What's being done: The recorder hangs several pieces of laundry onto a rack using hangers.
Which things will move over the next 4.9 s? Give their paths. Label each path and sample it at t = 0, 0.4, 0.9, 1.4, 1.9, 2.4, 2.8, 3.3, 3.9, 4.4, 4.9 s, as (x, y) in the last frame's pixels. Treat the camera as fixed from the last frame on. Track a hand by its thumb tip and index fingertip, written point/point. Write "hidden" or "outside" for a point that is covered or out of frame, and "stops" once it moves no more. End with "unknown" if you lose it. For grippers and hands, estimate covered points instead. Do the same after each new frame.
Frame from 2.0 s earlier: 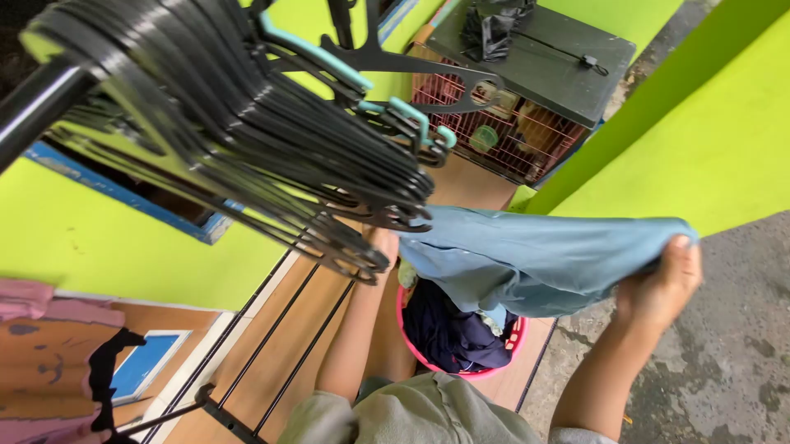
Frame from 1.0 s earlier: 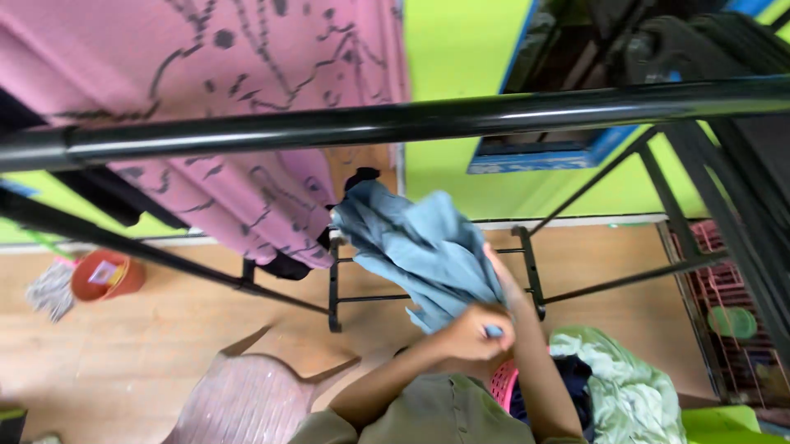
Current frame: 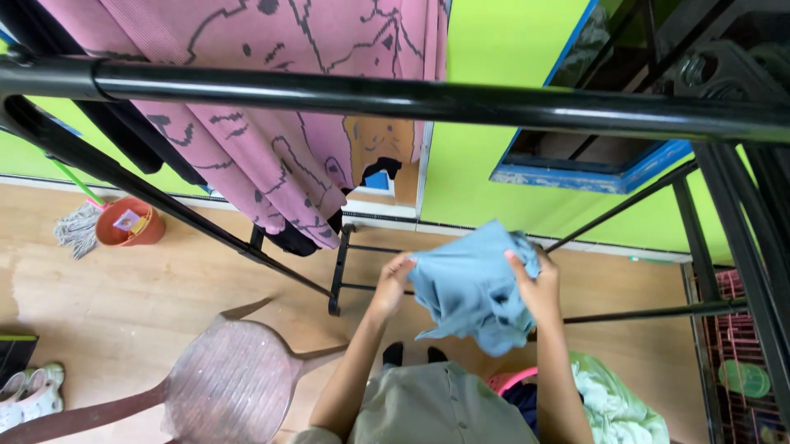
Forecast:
light blue button-up shirt: (475, 286) (452, 274) (470, 257) (473, 252) (442, 257) (468, 245) (472, 202) (432, 272) (409, 303) (408, 267) (387, 267)
black plastic hanger: hidden hidden hidden hidden hidden hidden hidden hidden (789, 206) outside (526, 302)
left hand: (413, 263)/(422, 257) (383, 240)/(391, 240) (395, 222)/(373, 190) (444, 236)/(424, 201) (369, 208)/(369, 198) (425, 200)/(424, 190) (390, 157)/(404, 112) (402, 230)/(409, 211) (414, 257)/(420, 241) (404, 234)/(414, 216) (375, 203)/(376, 185)
right hand: (503, 256)/(509, 251) (535, 239)/(537, 256) (539, 204)/(555, 223) (552, 217)/(544, 211) (483, 235)/(527, 228) (565, 215)/(551, 204) (615, 181)/(636, 120) (547, 252)/(535, 234) outside outside (571, 328)/(565, 309)

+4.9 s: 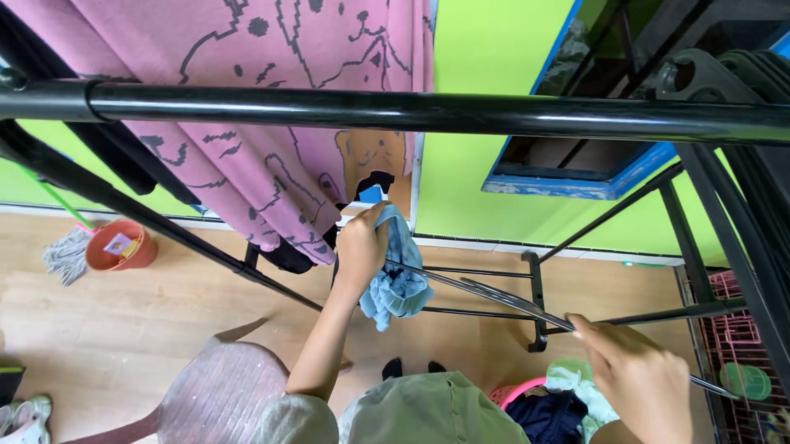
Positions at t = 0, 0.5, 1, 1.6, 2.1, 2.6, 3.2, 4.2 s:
light blue button-up shirt: (397, 281) (397, 286) (408, 286) (390, 295) (389, 289) (439, 280) (455, 273) (451, 295)
black plastic hanger: (537, 312) (462, 267) (453, 265) (447, 244) (430, 245) (421, 243) (449, 245) (450, 255)
left hand: (384, 219)/(385, 201) (401, 228)/(410, 208) (433, 246)/(427, 230) (414, 222)/(398, 222) (406, 232)/(381, 225) (410, 245)/(371, 235) (439, 250)/(402, 234) (403, 246)/(389, 214)
right hand: (584, 337)/(577, 318) (496, 292)/(496, 275) (490, 293)/(491, 279) (457, 285)/(464, 275) (481, 270)/(472, 267) (555, 246)/(550, 244) (524, 257)/(543, 228) (513, 263)/(526, 254)

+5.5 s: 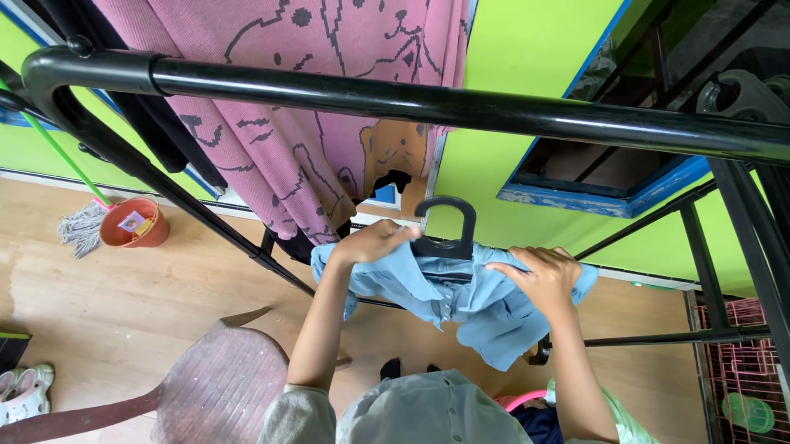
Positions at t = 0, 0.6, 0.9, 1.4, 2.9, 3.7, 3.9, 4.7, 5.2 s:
light blue button-up shirt: (457, 296) (452, 298) (439, 302) (446, 306) (449, 307) (451, 281) (444, 277) (428, 259) (402, 262)
black plastic hanger: (444, 249) (452, 252) (443, 272) (452, 264) (459, 259) (438, 235) (438, 237) (402, 210) (359, 208)
left hand: (414, 234)/(384, 248) (431, 251)/(425, 238) (405, 228)/(398, 234) (412, 272)/(397, 256) (431, 271)/(396, 265) (403, 250)/(360, 254) (408, 249)/(358, 258) (366, 220)/(313, 236) (329, 217)/(275, 239)
right hand: (488, 265)/(514, 251) (492, 265)/(503, 230) (496, 284)/(504, 265) (499, 280)/(509, 258) (484, 275)/(509, 270) (462, 304)/(459, 278) (478, 277)/(481, 263) (556, 253)/(564, 248) (555, 267)/(560, 262)

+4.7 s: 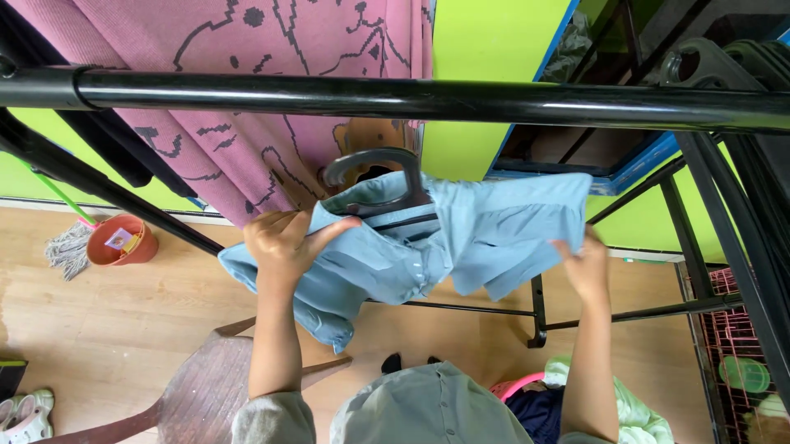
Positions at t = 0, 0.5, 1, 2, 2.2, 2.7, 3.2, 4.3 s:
light blue button-up shirt: (420, 253) (395, 257) (398, 275) (455, 270) (447, 269) (452, 260) (474, 273) (376, 168)
black plastic hanger: (389, 206) (346, 205) (357, 236) (502, 216) (498, 213) (498, 213) (504, 219) outside
left hand: (353, 218)/(299, 237) (316, 216)/(261, 242) (324, 242)/(281, 246) (300, 235)/(292, 220) (288, 233)/(285, 226) (315, 241)/(306, 226) (399, 219)/(386, 208) (265, 27)/outside
right hand: (550, 240)/(558, 234) (550, 253)/(555, 247) (575, 271)/(574, 257) (543, 233)/(578, 233) (541, 232)/(578, 234) (536, 232)/(571, 232) (548, 242)/(589, 215) (477, 26)/outside

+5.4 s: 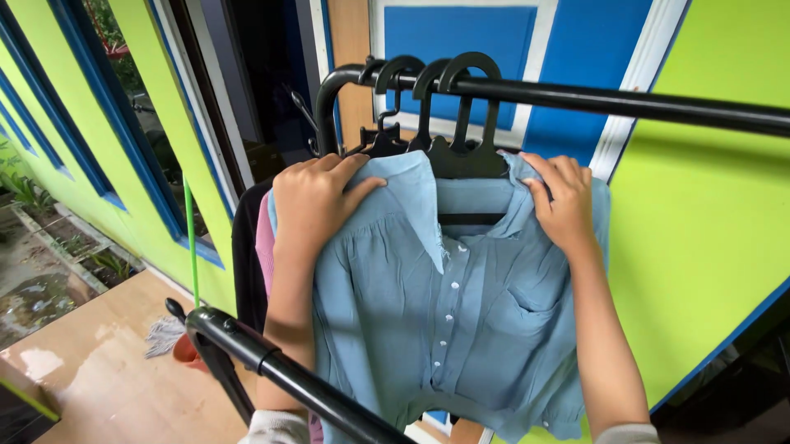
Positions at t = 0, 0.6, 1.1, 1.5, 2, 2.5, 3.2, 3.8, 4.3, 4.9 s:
light blue button-up shirt: (451, 296) (443, 296) (433, 291) (439, 276) (434, 281) (445, 293) (465, 273) stops
left hand: (383, 181)/(361, 159) (390, 185)/(365, 168) (380, 212)/(353, 176) (368, 227)/(345, 198) (360, 218)/(334, 188) (376, 243)/(351, 217) (521, 362)/(518, 319) outside outside outside
right hand: (527, 182)/(524, 159) (517, 176)/(521, 159) (516, 201)/(529, 169) (554, 278)/(574, 273) (600, 339)/(602, 342) (583, 319)/(597, 312) (599, 387)/(646, 362) outside outside unknown

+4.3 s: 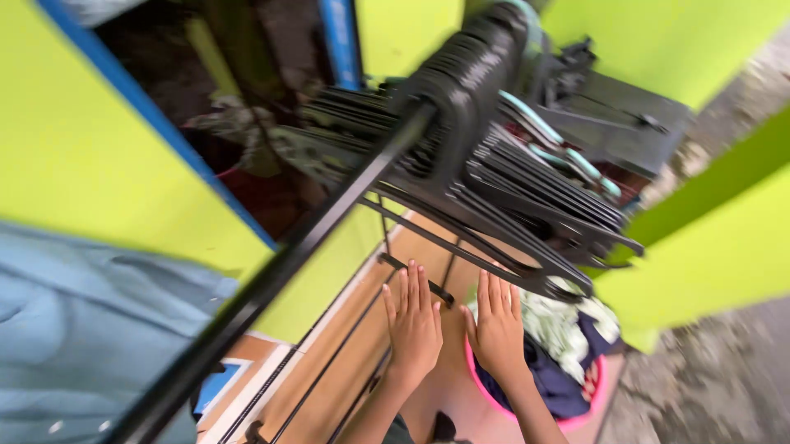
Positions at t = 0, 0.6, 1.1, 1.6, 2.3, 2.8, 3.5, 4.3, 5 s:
navy garment with white piping: (558, 376) (558, 376) (558, 376) (558, 376) (501, 397) (513, 391) (558, 356) (574, 357) (603, 359)
left hand: (436, 303)/(418, 268) (556, 385)/(559, 340) (576, 351)/(582, 317) (534, 352)/(535, 327) (475, 410)/(474, 406) (489, 393)/(497, 358) (519, 369)/(519, 356) (573, 317)/(566, 303) (549, 309)/(558, 278)
right hand: (463, 306)/(486, 271) (591, 406)/(643, 394) (624, 375)/(664, 366) (582, 374)/(608, 363) (510, 423)/(514, 412) (535, 405)/(534, 389) (623, 371)/(621, 358) (623, 358)/(621, 346) (695, 368)/(683, 362)

